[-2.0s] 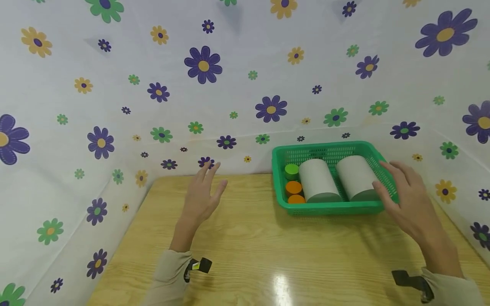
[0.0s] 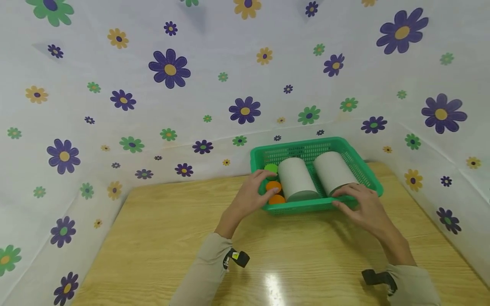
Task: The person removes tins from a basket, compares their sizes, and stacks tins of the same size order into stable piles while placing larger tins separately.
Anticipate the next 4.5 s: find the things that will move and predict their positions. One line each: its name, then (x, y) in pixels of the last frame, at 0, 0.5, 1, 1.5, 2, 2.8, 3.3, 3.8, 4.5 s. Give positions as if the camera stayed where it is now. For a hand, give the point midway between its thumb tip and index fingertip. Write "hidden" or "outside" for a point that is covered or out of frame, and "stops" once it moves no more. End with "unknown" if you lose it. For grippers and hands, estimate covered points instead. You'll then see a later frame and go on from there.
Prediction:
small orange tin: (273, 187) (273, 187) (273, 187) (273, 187) (278, 189) (278, 186) (275, 184) (267, 181) (242, 184)
left hand: (278, 182) (280, 182) (282, 185) (282, 187) (280, 190) (280, 187) (278, 183) (273, 181) (249, 182)

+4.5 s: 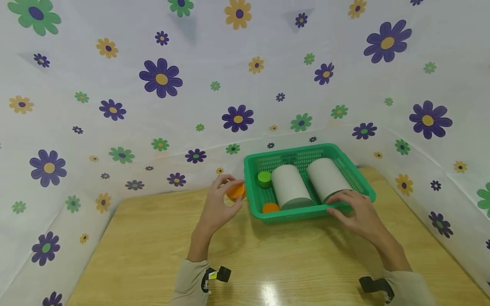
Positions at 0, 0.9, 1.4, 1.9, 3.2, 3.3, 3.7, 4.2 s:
small orange tin: (237, 192) (222, 194) (224, 198) (224, 202) stops
left hand: (244, 189) (228, 192) (229, 195) (230, 198) (226, 197) (226, 197) (229, 188) (245, 190)

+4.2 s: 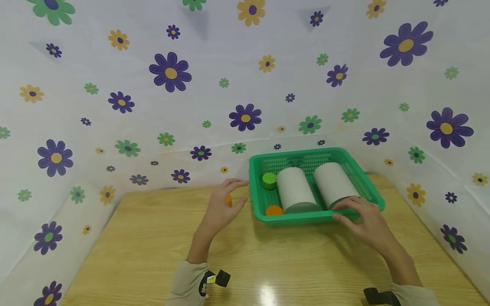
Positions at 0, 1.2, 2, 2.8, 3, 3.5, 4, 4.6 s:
small orange tin: (274, 211) (274, 211) (278, 211) (279, 201) (279, 198) (273, 192) (263, 190) (238, 188)
left hand: (249, 190) (280, 207) (280, 206) (281, 201) (282, 199) (279, 192) (269, 190) (243, 188)

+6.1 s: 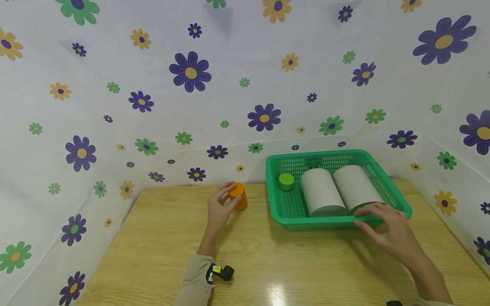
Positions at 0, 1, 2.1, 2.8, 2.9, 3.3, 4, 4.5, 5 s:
left hand: (239, 190) (240, 191) (243, 185) (268, 180) (271, 178) (280, 175) (290, 176) (296, 180) (295, 182)

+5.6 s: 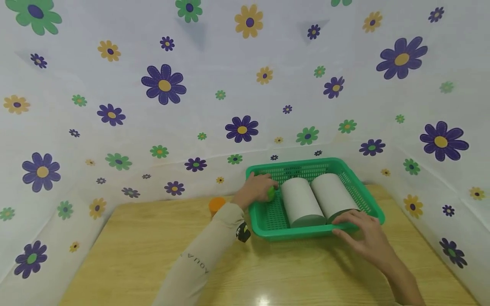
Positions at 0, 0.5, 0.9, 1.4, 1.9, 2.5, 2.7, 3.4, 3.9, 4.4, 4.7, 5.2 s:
small green tin: (270, 192) (270, 188) (270, 188) (262, 187) (251, 189) (233, 189) (228, 191) (217, 194) (216, 197) stops
left hand: (274, 192) (274, 188) (275, 187) (268, 185) (258, 187) (239, 187) (234, 189) (223, 192) (220, 194) stops

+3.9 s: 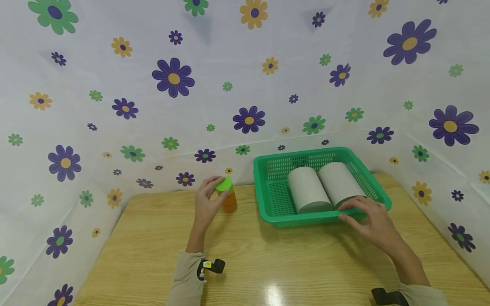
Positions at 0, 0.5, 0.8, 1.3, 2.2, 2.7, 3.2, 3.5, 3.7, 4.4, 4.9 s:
left hand: (228, 184) (229, 186) (228, 186) (229, 186) (231, 178) (246, 182) (261, 183) (271, 181) (278, 179) (293, 173) (299, 170)

